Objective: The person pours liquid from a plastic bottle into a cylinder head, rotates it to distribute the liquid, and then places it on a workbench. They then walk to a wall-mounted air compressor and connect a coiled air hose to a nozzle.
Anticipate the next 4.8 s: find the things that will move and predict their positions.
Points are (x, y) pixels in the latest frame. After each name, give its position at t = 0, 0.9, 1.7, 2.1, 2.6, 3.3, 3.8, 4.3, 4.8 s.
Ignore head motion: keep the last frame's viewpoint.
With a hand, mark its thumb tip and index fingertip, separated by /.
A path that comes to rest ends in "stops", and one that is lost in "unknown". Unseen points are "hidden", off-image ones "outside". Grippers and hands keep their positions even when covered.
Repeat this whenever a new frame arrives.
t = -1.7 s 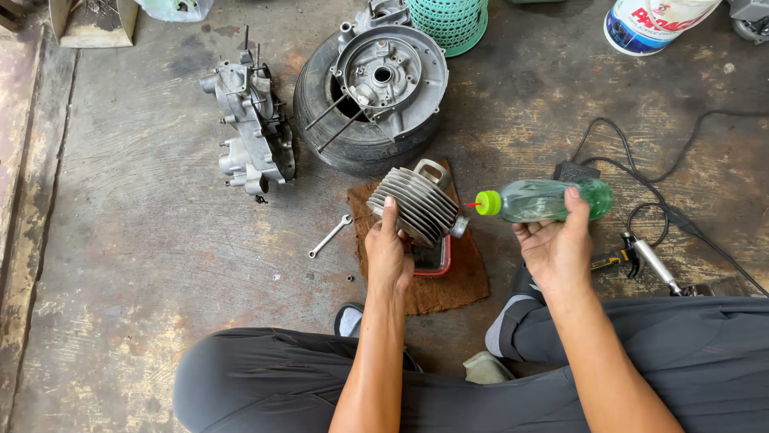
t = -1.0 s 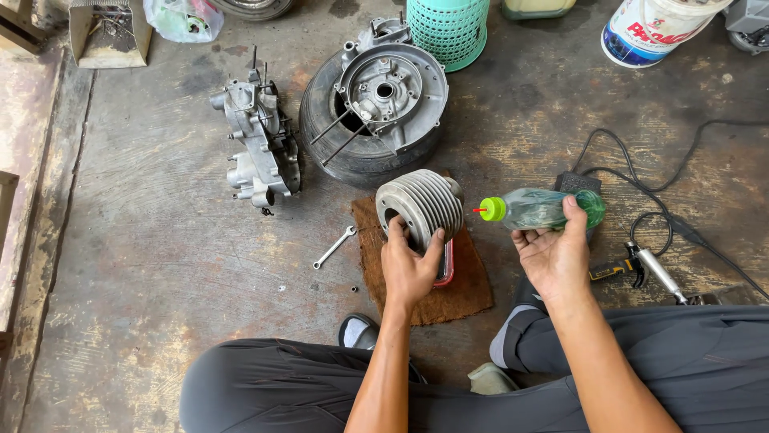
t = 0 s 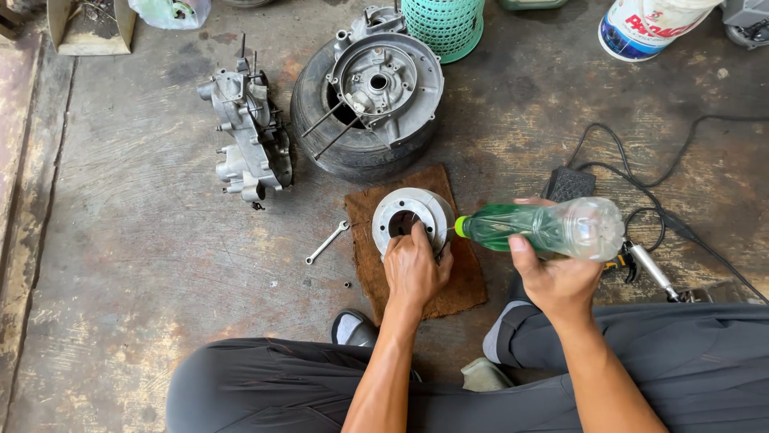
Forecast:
clear plastic bottle with green cap: (543, 229) (515, 226) (551, 219) (547, 226) (534, 229) (542, 237) (534, 250) (524, 265) (521, 255)
left hand: (445, 250)/(421, 227) (458, 258)/(437, 233) (396, 211)/(413, 213) (370, 214)/(395, 218) (368, 217)/(394, 217) (369, 231)/(393, 219) (372, 236)/(399, 219) stops
right hand: (506, 236)/(539, 200) (479, 239)/(504, 205) (532, 225)/(572, 193) (522, 235)/(561, 199) (509, 240)/(546, 201) (518, 247)/(555, 205) (506, 268)/(540, 227) (498, 287)/(542, 251) (496, 276)/(543, 239)

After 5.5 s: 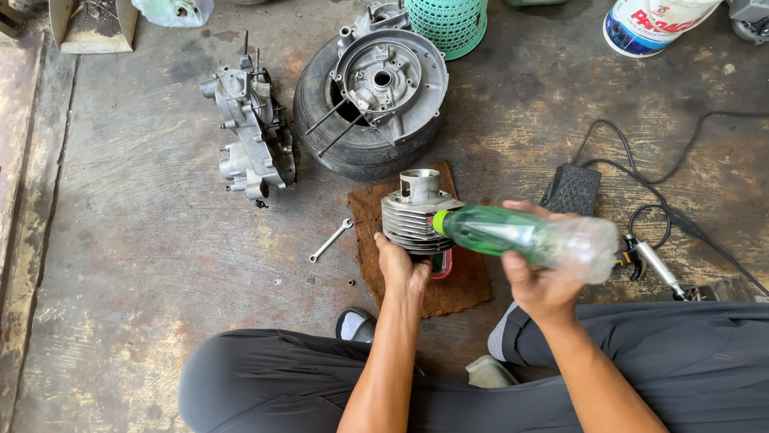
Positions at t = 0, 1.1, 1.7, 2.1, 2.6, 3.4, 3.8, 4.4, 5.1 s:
finned metal engine cylinder: (422, 215) (417, 214) (412, 210) (412, 210) (425, 218) (417, 225) (421, 225) (440, 233) (421, 227)
clear plastic bottle with green cap: (527, 237) (496, 267) (547, 199) (510, 199) (493, 226) stops
left hand: (375, 228)/(399, 219) (372, 227)/(395, 226) (364, 213)/(388, 223) (371, 211)/(389, 207) (401, 212)/(409, 218) (376, 207)/(403, 224) (369, 205)/(400, 225) (379, 220)/(408, 214) (347, 228)/(399, 209)
right hand: (502, 251)/(554, 214) (473, 280)/(527, 249) (570, 190)/(568, 185) (526, 181)/(509, 202) (498, 215)/(483, 233) (526, 178)/(538, 167) (447, 232)/(449, 179) (457, 266)/(449, 215) (453, 276)/(449, 247)

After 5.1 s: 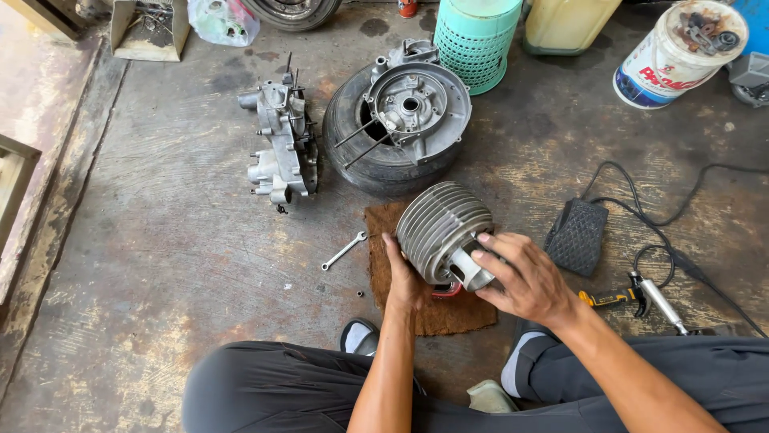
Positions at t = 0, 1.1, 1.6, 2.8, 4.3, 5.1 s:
finned metal engine cylinder: (446, 235) (429, 230) (448, 224) (484, 218) (451, 237) (440, 229)
clear plastic bottle with green cap: (519, 236) (519, 236) (519, 236) (519, 236) (519, 236) (534, 219)
left hand: (376, 228)/(422, 220) (368, 230)/(427, 222) (380, 229)/(432, 217) (428, 248)/(461, 215) (468, 276)/(411, 231) (457, 258)/(399, 230)
right hand: (473, 282)/(474, 252) (459, 292)/(497, 206) (467, 258)/(495, 210) (524, 202)/(523, 184) (504, 279)/(525, 236) (512, 245)/(510, 224)

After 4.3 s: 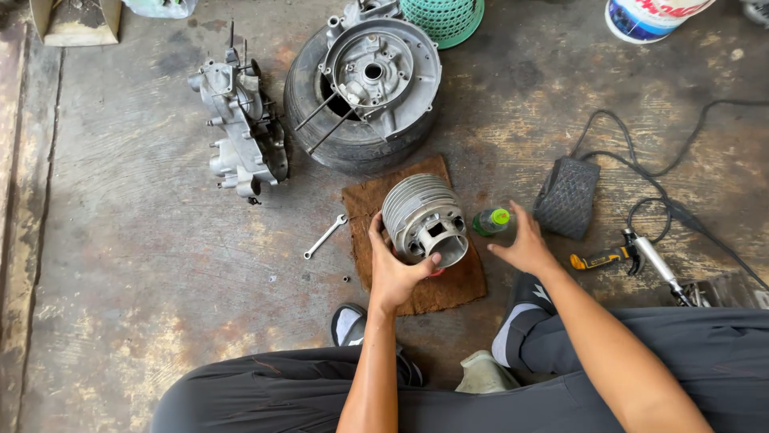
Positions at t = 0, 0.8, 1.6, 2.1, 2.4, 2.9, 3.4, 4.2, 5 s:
finned metal engine cylinder: (424, 220) (413, 212) (404, 213) (412, 223) (416, 222) (415, 223) (421, 230) (418, 239) (423, 233)
clear plastic bottle with green cap: (493, 223) (500, 206) (511, 237) (561, 256) (602, 303) (556, 351) (556, 372) (485, 356) (531, 356)
left hand: (444, 262)/(383, 217) (432, 243)/(371, 215) (427, 246)/(361, 212) (431, 255)/(370, 216) (434, 250)/(372, 213) (435, 244)/(373, 218) (434, 235)/(380, 226) (428, 229)/(383, 244) (424, 229)/(388, 238)
right hand: (491, 249)/(510, 201) (493, 218)/(491, 195) (552, 187)/(540, 176) (522, 237)/(558, 196) (495, 254)/(550, 212) (477, 275)/(514, 245) (476, 265)/(518, 240) (467, 266)/(505, 242) (472, 268)/(515, 244)

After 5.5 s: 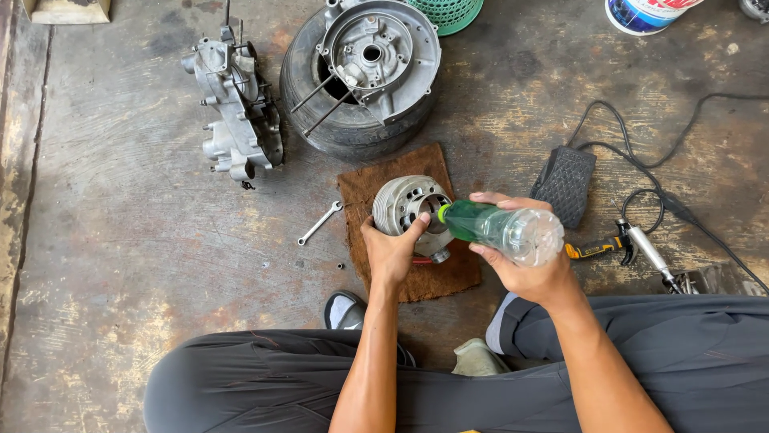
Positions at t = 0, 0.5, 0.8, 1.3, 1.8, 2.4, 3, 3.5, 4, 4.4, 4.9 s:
finned metal engine cylinder: (412, 215) (414, 213) (420, 211) (409, 218) (411, 217) (411, 218) (410, 216) (401, 212) (401, 208) (400, 209) (397, 203)
clear plastic bottle with green cap: (503, 229) (507, 232) (512, 231) (493, 223) (489, 226) (490, 231) (484, 232) (493, 228) (502, 233) (497, 242) (497, 245)
left hand: (428, 217)/(373, 220) (426, 223)/(375, 213) (407, 226)/(396, 210) (387, 224)/(401, 225) (391, 222)/(394, 222) (398, 222)/(390, 224) (401, 219)/(380, 231) (416, 219)/(365, 223) (420, 228)/(361, 218) (418, 223)/(359, 220) (419, 231)/(358, 216)
right hand: (466, 246)/(498, 210) (466, 249)/(503, 211) (470, 252)/(508, 211) (454, 247)/(497, 207) (450, 245)/(490, 207) (454, 245)/(501, 209) (445, 241)/(493, 210) (455, 237)/(499, 204) (462, 243)/(509, 206) (462, 250)/(506, 221) (463, 255)/(506, 224)

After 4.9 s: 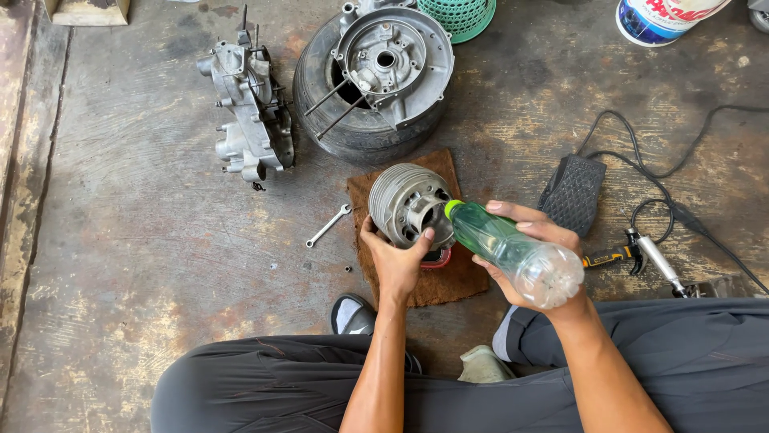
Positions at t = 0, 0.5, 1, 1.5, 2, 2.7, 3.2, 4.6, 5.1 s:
finned metal engine cylinder: (410, 207) (411, 202) (410, 201) (408, 200) (414, 204) (421, 204) (430, 211) (413, 216) (416, 225)
clear plastic bottle with green cap: (514, 250) (535, 260) (527, 261) (534, 254) (554, 243) (521, 253) (537, 235) (510, 169) (496, 198)
left hand: (431, 235)/(370, 220) (437, 248)/(368, 212) (436, 244)/(364, 212) (434, 241)/(364, 213) (436, 235)/(369, 209) (449, 240)/(380, 201) (449, 244)/(386, 206) (431, 238)/(372, 215) (399, 230)/(390, 227)
right hand: (479, 259)/(524, 229) (491, 276)/(540, 236) (487, 275)/(533, 239) (492, 265)/(542, 232) (507, 260)/(573, 217) (478, 270)/(536, 230) (490, 246)/(553, 215) (541, 149)/(515, 170) (510, 190)/(487, 200)

